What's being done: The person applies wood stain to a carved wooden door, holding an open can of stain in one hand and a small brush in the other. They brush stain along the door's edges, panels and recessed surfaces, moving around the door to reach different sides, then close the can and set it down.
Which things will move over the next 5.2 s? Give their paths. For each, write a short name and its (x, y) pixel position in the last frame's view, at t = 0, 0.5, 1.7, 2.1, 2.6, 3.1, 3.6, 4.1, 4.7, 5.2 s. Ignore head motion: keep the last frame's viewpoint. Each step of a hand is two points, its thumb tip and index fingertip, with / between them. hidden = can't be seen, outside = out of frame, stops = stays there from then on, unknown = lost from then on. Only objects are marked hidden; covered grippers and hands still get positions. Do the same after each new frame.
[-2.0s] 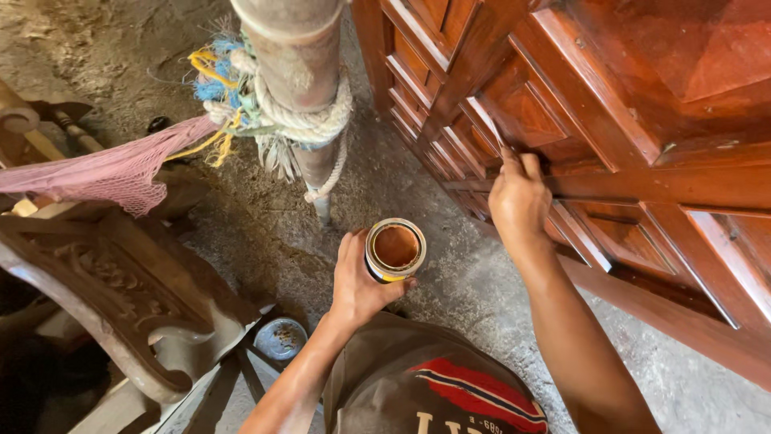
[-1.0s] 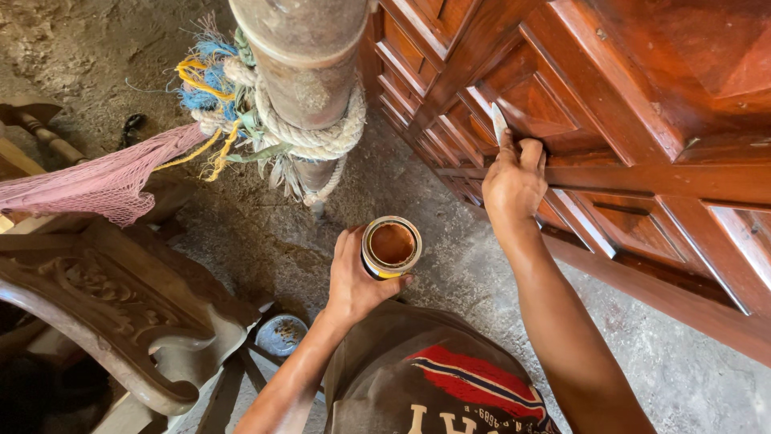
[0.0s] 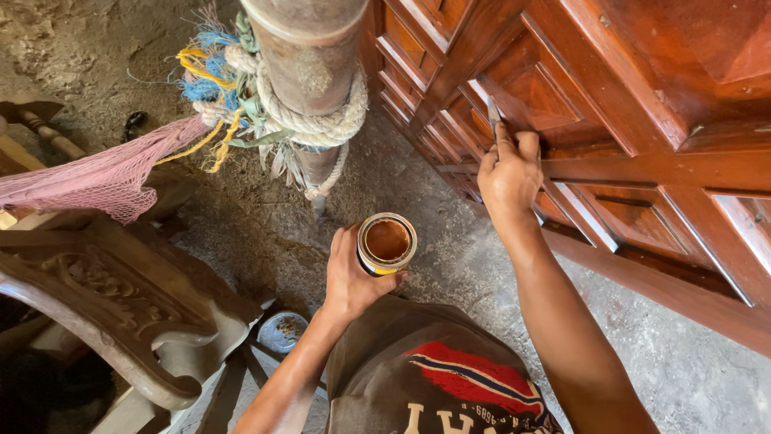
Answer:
small yellow can of wood stain: (385, 245) (388, 246) (522, 281) (533, 291) (533, 286) (518, 278) (509, 283) (507, 284) stops
small knife with dark handle: (498, 125) (501, 130) (635, 334) (618, 332) (600, 330) outside outside outside outside outside
left hand: (402, 275)/(372, 224) (403, 277)/(372, 226) (503, 299)/(521, 237) (502, 302)/(536, 246) (502, 304)/(531, 243) (500, 304)/(518, 239) (498, 309)/(512, 247) (496, 311)/(509, 249) (494, 312)/(506, 249) (493, 310)/(503, 246)
right hand: (491, 147)/(497, 121) (490, 142)/(494, 117) (646, 355)/(631, 320) (620, 344)/(623, 306) (617, 337)/(613, 323) outside (767, 320)/outside outside outside outside

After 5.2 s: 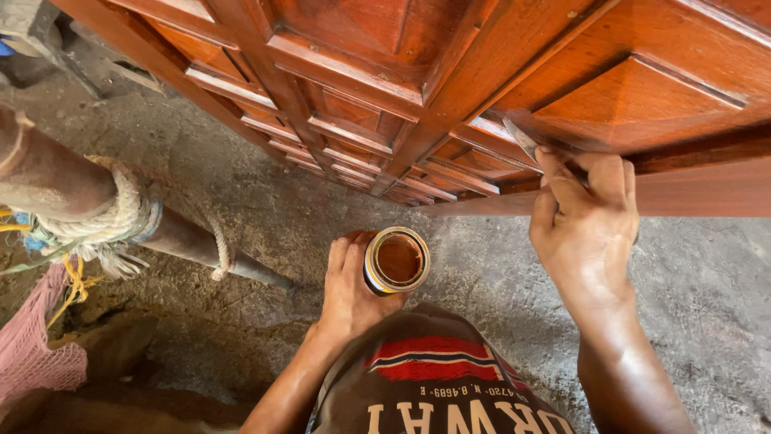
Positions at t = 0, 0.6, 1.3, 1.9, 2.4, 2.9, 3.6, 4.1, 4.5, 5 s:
small yellow can of wood stain: (395, 260) (389, 255) (351, 265) (348, 259) (350, 257) (418, 229) (512, 231) (527, 199) (497, 203) (403, 279)
small knife with dark handle: (541, 157) (517, 170) (406, 215) (415, 217) (416, 209) (561, 231) outside outside (729, 176) (531, 317)
left hand: (404, 287)/(376, 232) (394, 282)/(373, 231) (368, 293)/(323, 246) (363, 288)/(319, 236) (369, 284)/(326, 241) (413, 264)/(399, 214) (512, 240)/(510, 171) (531, 220)/(528, 143) (498, 217)/(492, 148) (419, 313)/(401, 255)
right hand: (557, 186)/(545, 147) (538, 190)/(525, 166) (419, 218)/(403, 203) (433, 231)/(421, 214) (433, 233)/(427, 213) (576, 259)/(576, 235) outside outside (742, 199)/(756, 176) (542, 330)/(539, 313)

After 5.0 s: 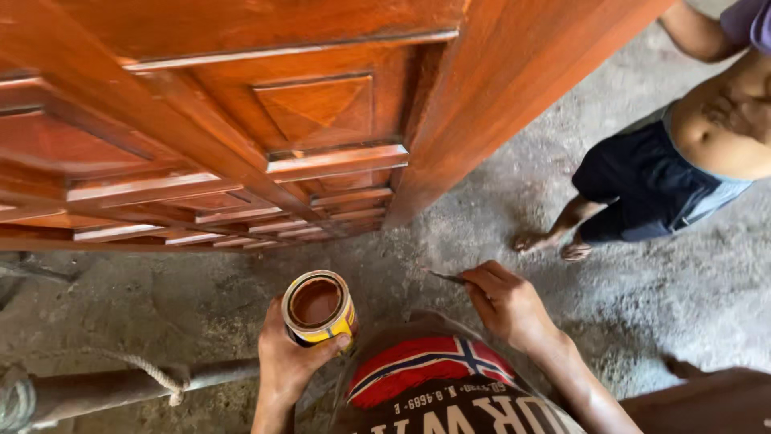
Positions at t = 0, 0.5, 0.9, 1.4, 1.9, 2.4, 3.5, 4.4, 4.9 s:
small yellow can of wood stain: (319, 310) (349, 295) (428, 271) (504, 239) (565, 200) (569, 196) (586, 170) (606, 162) (615, 166)
small knife with dark handle: (458, 280) (466, 281) (482, 264) (559, 237) (532, 186) hidden hidden hidden hidden
left hand: (346, 332)/(310, 290) (370, 323)/(340, 277) (439, 299)/(416, 248) (518, 267)/(496, 221) (570, 230)/(559, 178) (575, 226)/(565, 163) (598, 198)/(600, 149) (596, 185)/(615, 143) (592, 166)/(613, 159)
right hand: (472, 286)/(463, 273) (477, 292)/(470, 278) (504, 280)/(487, 257) (571, 249)/(564, 236) (534, 213)/(515, 210) (539, 205)/(522, 197) (567, 171)/(550, 166) (597, 161)/(579, 156) (588, 169)/(577, 169)

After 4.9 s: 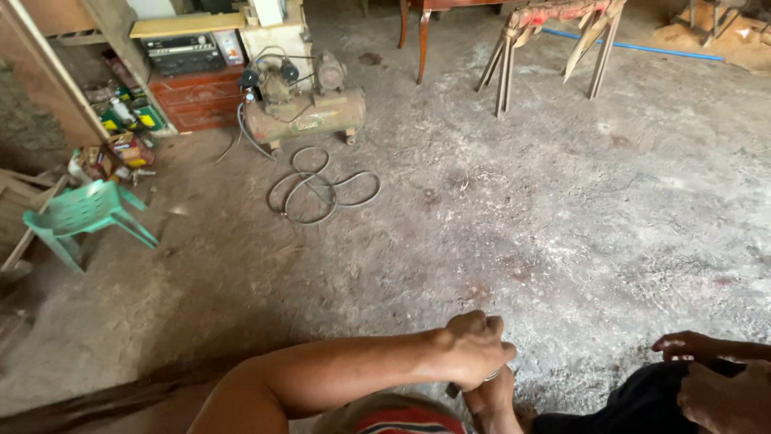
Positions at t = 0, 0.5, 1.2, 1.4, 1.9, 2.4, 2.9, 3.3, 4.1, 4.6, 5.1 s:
small yellow can of wood stain: (492, 368) (443, 300) (365, 174) (364, 181) (321, 197) (250, 210) (218, 218) (210, 178) (204, 165) (180, 149) (165, 187)
small knife with dark handle: hidden (461, 282) (469, 178) (452, 201) (428, 180) (309, 160) (229, 163) (210, 160) (201, 149) (179, 128) (182, 147)
left hand: (455, 370)/(493, 351) (422, 314)/(442, 271) (366, 175)/(357, 125) (368, 179)/(355, 139) (324, 190)/(305, 172) (253, 200)/(225, 189) (217, 199)/(183, 207) (211, 155)/(186, 174) (204, 144)/(181, 156) (185, 129)/(151, 135) (163, 169)/(132, 179)
right hand: (477, 344)/(468, 339) (458, 280)/(442, 285) (459, 176)/(458, 178) (441, 198)/(438, 208) (420, 183)/(421, 190) (309, 165)/(311, 170) (227, 159)/(229, 167) (210, 161)/(214, 167) (203, 149)/(206, 155) (179, 130)/(183, 136) (184, 147)/(191, 151)

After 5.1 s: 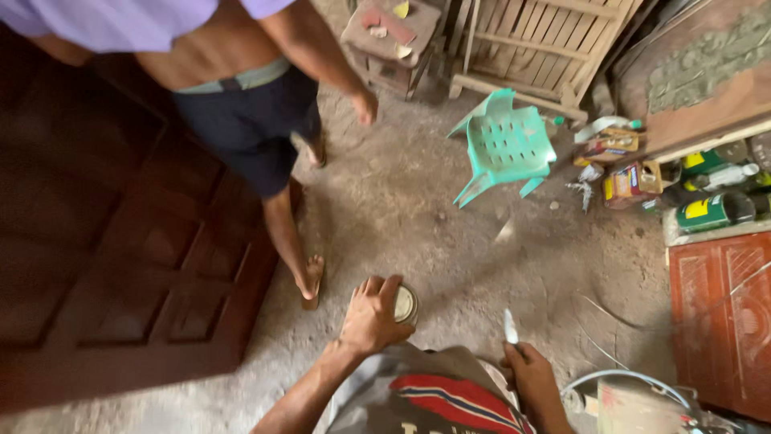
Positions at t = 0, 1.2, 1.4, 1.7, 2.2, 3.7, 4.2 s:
small yellow can of wood stain: (402, 305) (297, 176) (310, 150) (329, 119) (338, 81) (413, 10) (413, 10)
small knife with dark handle: (512, 338) (405, 95) (407, 82) (408, 85) (429, 62) (409, 2) hidden
left hand: (408, 325)/(398, 274) (306, 159)/(265, 134) (322, 128)/(282, 103) (340, 101)/(311, 70) (332, 52)/(324, 27) outside outside/(376, 3)
right hand: (507, 344)/(502, 348) (398, 98)/(403, 110) (404, 87)/(403, 93) (404, 90)/(403, 98) (426, 65)/(423, 71) outside outside

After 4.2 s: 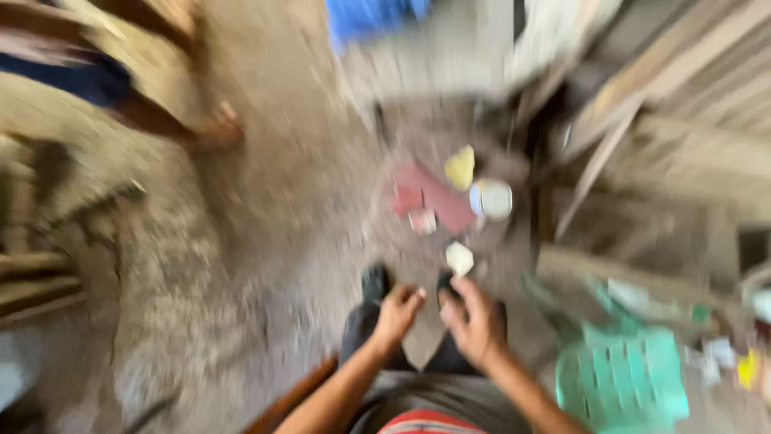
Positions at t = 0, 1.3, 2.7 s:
left hand: (436, 275)/(430, 275) outside outside
right hand: (440, 298)/(450, 269) outside outside

